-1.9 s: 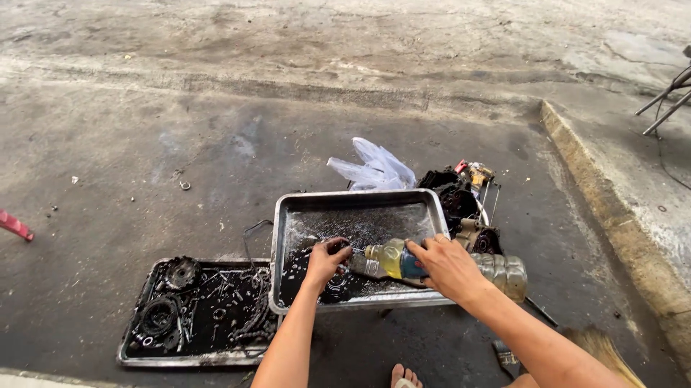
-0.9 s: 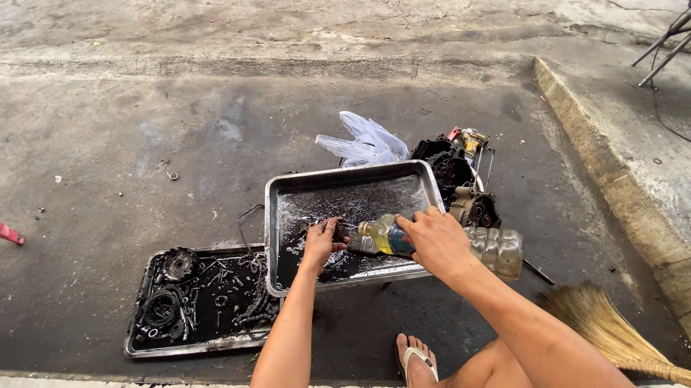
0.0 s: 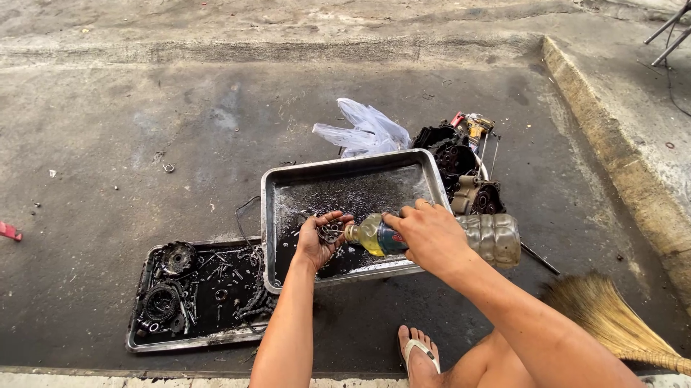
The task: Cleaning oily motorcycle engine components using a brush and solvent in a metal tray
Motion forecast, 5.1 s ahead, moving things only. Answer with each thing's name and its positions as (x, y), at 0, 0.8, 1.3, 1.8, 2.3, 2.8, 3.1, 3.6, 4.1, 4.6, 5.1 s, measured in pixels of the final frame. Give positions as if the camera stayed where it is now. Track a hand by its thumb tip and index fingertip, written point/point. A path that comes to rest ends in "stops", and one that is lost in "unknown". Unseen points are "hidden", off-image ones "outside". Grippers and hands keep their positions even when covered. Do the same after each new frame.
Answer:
small round metal gear: (330, 231) (329, 233) (328, 233) (329, 234) (330, 232) (330, 232) (327, 237) (329, 237) (324, 233) (322, 233) (315, 231)
left hand: (321, 218)/(337, 211) (325, 224)/(335, 212) (324, 221)/(334, 213) (334, 214)/(336, 222) (342, 228)/(334, 222) (343, 232)/(336, 219) (326, 219)/(333, 219) (339, 219)/(335, 229) (327, 218)/(327, 211) (309, 209)/(331, 209) (299, 214)/(320, 223)
right hand: (413, 250)/(390, 218) (423, 245)/(404, 222) (422, 244)/(404, 219) (416, 242)/(399, 217) (417, 241)/(401, 217) (416, 244)/(401, 218) (412, 254)/(397, 225) (406, 254)/(384, 221) (411, 261)/(389, 229) (414, 251)/(397, 217) (402, 263)/(378, 227)

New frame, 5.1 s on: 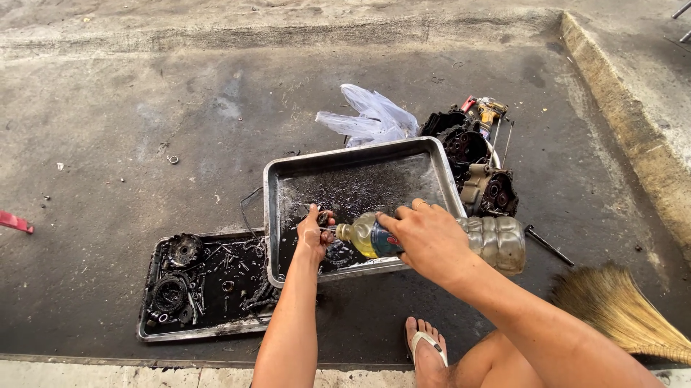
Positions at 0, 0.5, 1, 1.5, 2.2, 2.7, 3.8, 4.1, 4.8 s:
clear plastic bottle of yellow solvent: (432, 238) (438, 243) (441, 238) (442, 233) (449, 235) (456, 231) (448, 232) (450, 230) (455, 232)
small round metal gear: (324, 221) (320, 218) (318, 215) (331, 224) (343, 229) (335, 226) (334, 219) stops
left hand: (307, 204)/(328, 213) (312, 201)/(316, 200) (303, 200)/(318, 194) (334, 211)/(335, 214) (346, 217)/(346, 221) (337, 210)/(341, 209) (331, 203)/(349, 207) (329, 196)/(351, 203) (325, 203)/(347, 205)
right hand: (409, 254)/(385, 218) (415, 259)/(393, 228) (415, 251)/(395, 221) (417, 243)/(397, 210) (423, 247)/(402, 213) (428, 236)/(411, 209) (421, 243)/(403, 206) (422, 243)/(405, 204) (425, 244)/(410, 211)

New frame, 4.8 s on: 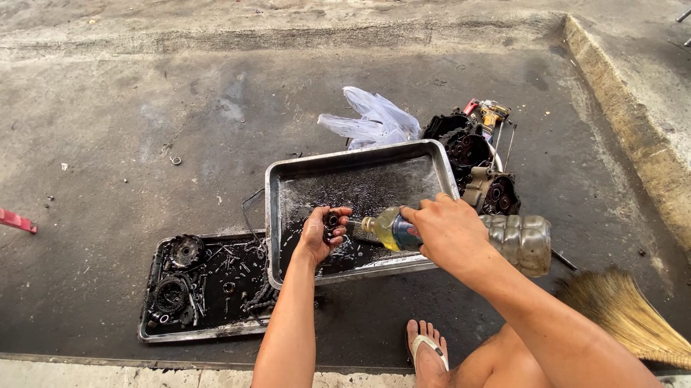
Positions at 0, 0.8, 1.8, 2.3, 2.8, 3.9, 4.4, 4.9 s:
clear plastic bottle of yellow solvent: (457, 236) (452, 237) (449, 235) (452, 243) (455, 221) (526, 242) (520, 250) (514, 258)
small round metal gear: (331, 221) (328, 223) (332, 226) (332, 222) (354, 194) (301, 218) (97, 370) hidden
left hand: (326, 207)/(348, 209) (325, 206)/(344, 208) (330, 204)/(339, 207) (317, 206)/(333, 206) (363, 177)/(362, 189) (299, 220)/(298, 223) (107, 365)/(103, 367) (143, 305)/(142, 303)
right hand: (427, 248)/(411, 215) (424, 249)/(406, 213) (422, 245)/(405, 210) (426, 255)/(406, 224) (443, 232)/(440, 183) (527, 253)/(548, 227) unknown

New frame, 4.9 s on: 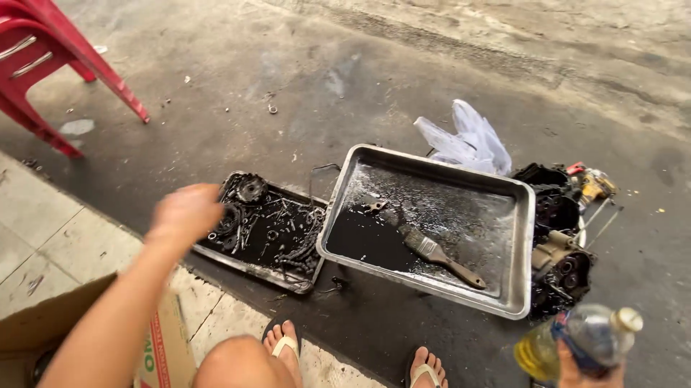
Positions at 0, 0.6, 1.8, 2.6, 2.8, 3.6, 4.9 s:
clear plastic bottle of yellow solvent: (574, 343) (535, 285) (531, 292) (530, 291) (529, 290) (529, 293) (525, 296)
small dark metal lever piece: (376, 206) (386, 201) (437, 221) (437, 217) (436, 217) (434, 218) (428, 223)
left hand: (211, 212)/(210, 210) (376, 208)/(373, 206) (425, 227)/(433, 207) (427, 236)/(428, 215) (426, 233)/(428, 213) (427, 223)/(425, 213) (413, 212)/(421, 214)
right hand: (561, 346)/(604, 337) (525, 290)/(550, 233) (499, 286)/(495, 241) (498, 286)/(493, 243) (496, 283)/(492, 239) (495, 286)/(490, 244) (492, 289)/(486, 248)

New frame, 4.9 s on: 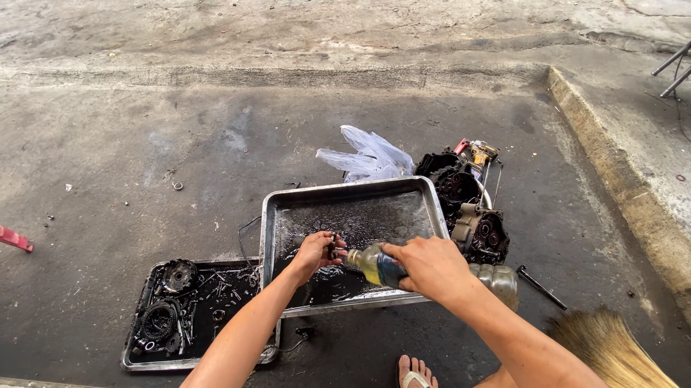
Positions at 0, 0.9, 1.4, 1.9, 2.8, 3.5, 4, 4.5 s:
clear plastic bottle of yellow solvent: (432, 273) (498, 306) (489, 307) (483, 308) stops
small dark metal lever piece: (331, 247) (317, 241) (287, 230) hidden hidden hidden hidden hidden
stack of black clutch plates: (160, 320) (160, 320) (160, 320) (160, 320) (149, 304) (144, 299) (203, 224) (216, 238)
wooden-handled paintbrush: (368, 267) (368, 267) (368, 267) (368, 267) (404, 267) (381, 257) (358, 250) (325, 238)
left hand: (329, 237)/(337, 236) (317, 246)/(312, 244) (282, 227)/(272, 227) outside (177, 321)/(167, 315) (156, 310)/(158, 316) (198, 245)/(202, 242) (221, 259)/(222, 255)
right hand: (404, 281)/(388, 247) (494, 317)/(522, 290) unknown

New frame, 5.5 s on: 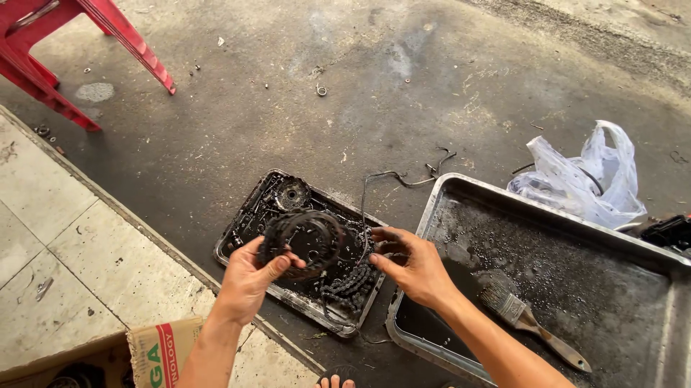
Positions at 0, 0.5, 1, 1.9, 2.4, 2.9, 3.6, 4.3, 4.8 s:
stack of black clutch plates: (302, 245) (333, 249) (339, 251) (362, 267) (350, 268) (297, 262) (290, 266) (292, 263) (324, 259)
single toothed clutch ring: hidden hidden (397, 254) (388, 265) (426, 284) (436, 299) stops
left hand: (286, 260)/(288, 249) (339, 275)/(334, 264) (335, 266)/(332, 260) (353, 270)/(349, 271) (347, 278)/(341, 275) (307, 275)/(303, 272) (291, 272)/(290, 272) (284, 275)/(287, 272) (309, 269)/(312, 260)
right hand: (372, 261)/(372, 233) (371, 248)/(372, 229) (426, 266)/(427, 248) (404, 270)/(417, 251) (443, 302)/(457, 281) (451, 311)/(459, 294) (353, 359)/(357, 361) (355, 354)/(354, 354) (365, 378)/(354, 357)

